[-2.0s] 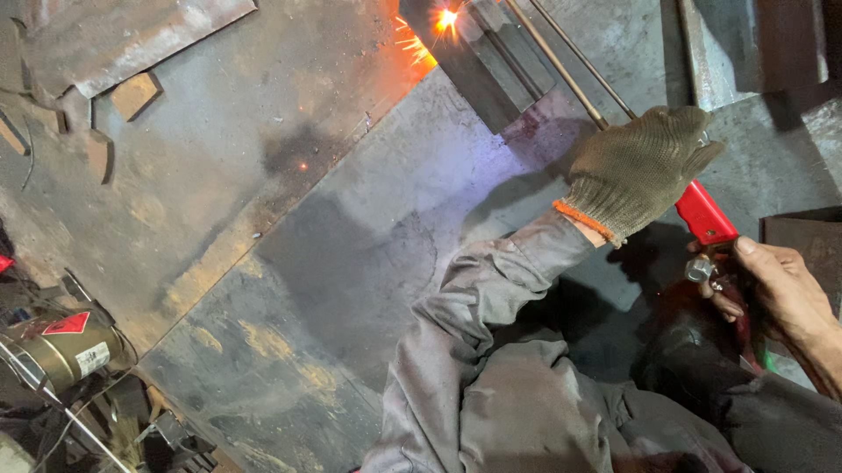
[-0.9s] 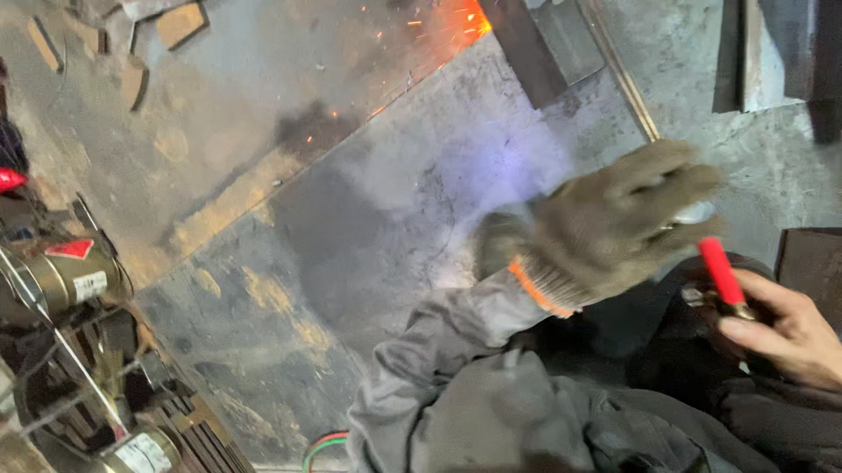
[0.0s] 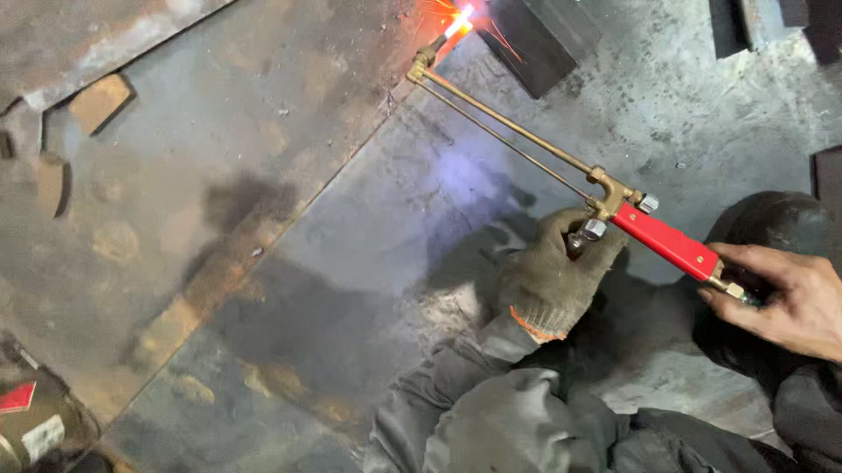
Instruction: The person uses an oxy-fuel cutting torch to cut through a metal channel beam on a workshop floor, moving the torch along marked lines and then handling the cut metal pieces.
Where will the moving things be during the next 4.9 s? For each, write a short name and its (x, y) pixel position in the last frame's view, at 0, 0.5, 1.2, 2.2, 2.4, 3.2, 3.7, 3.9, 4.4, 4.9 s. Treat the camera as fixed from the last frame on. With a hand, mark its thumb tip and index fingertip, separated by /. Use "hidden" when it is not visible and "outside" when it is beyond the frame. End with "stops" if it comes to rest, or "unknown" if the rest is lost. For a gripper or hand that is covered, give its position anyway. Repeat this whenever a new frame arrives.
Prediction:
brass cutting torch with red handle: (610, 197) (590, 196) (598, 187) stops
left hand: (621, 239)/(589, 218) (584, 227)/(576, 211) (596, 216)/(584, 197) stops
right hand: (709, 295)/(712, 249) (667, 295)/(678, 251) (672, 282)/(679, 238) (678, 277)/(688, 235) (678, 275)/(687, 232) (677, 276)/(685, 235) stops

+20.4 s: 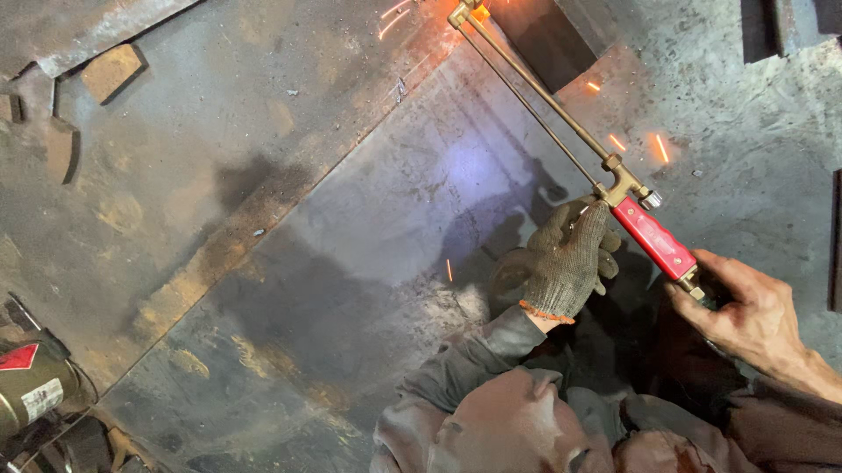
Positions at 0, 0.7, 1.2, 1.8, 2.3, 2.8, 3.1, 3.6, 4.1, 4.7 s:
brass cutting torch with red handle: (621, 184) (620, 184) (621, 183) (624, 182) (625, 182) (627, 182) (627, 182) (627, 181) (631, 179) (685, 149)
short dark steel channel beam: (553, 34) (553, 34) (553, 34) (553, 34) (553, 34) (553, 34) (553, 34) (553, 34) (553, 34) outside
left hand: (593, 213)/(596, 203) (599, 213)/(598, 202) (599, 211)/(600, 201) (605, 209)/(605, 203) (604, 209)/(606, 202) (607, 209)/(608, 203) (608, 210)/(607, 203) (608, 208)/(608, 203) (615, 209)/(612, 201) (587, 41)/(613, 59)
right hand: (676, 296)/(696, 253) (675, 297)/(694, 254) (676, 297)/(695, 252) (677, 296)/(697, 254) (678, 298)/(696, 255) (677, 298)/(697, 256) (677, 297)/(697, 256) (675, 297)/(697, 255) (676, 293)/(699, 254) (712, 273)/(742, 237)

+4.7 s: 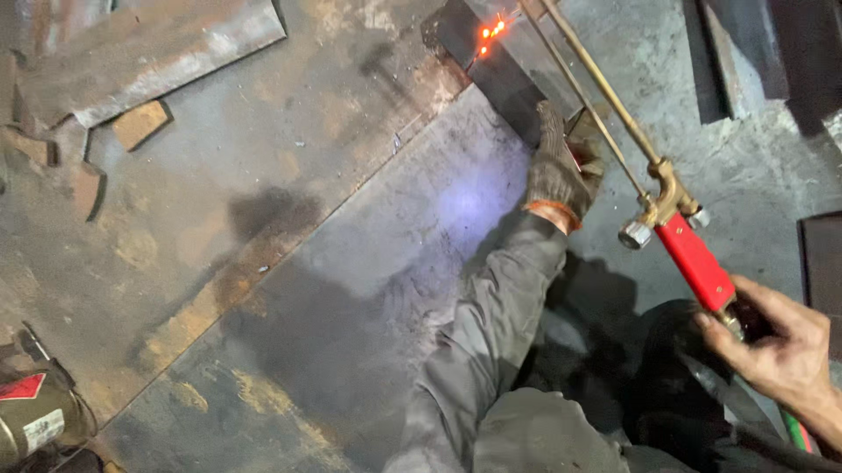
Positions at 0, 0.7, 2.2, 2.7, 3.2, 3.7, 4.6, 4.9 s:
brass cutting torch with red handle: (667, 200) (666, 182) (625, 176) (624, 175) (542, 190) (541, 194) stops
short dark steel channel beam: (510, 68) (478, 24) (349, 77) (399, 68) (401, 100) stops
left hand: (562, 110)/(590, 123) (459, 67)/(484, 80) (374, 150)/(368, 150) (489, 144)/(487, 147) (592, 229)/(529, 173) (571, 220)/(544, 192) (570, 227)/(540, 185) (568, 224)/(540, 183)
right hand: (706, 319)/(732, 283) (699, 302)/(716, 272) (672, 287)/(688, 260) (683, 290)/(675, 254) (649, 290)/(607, 274) (644, 295)/(603, 281) (635, 297)/(600, 286) (630, 296)/(597, 286)

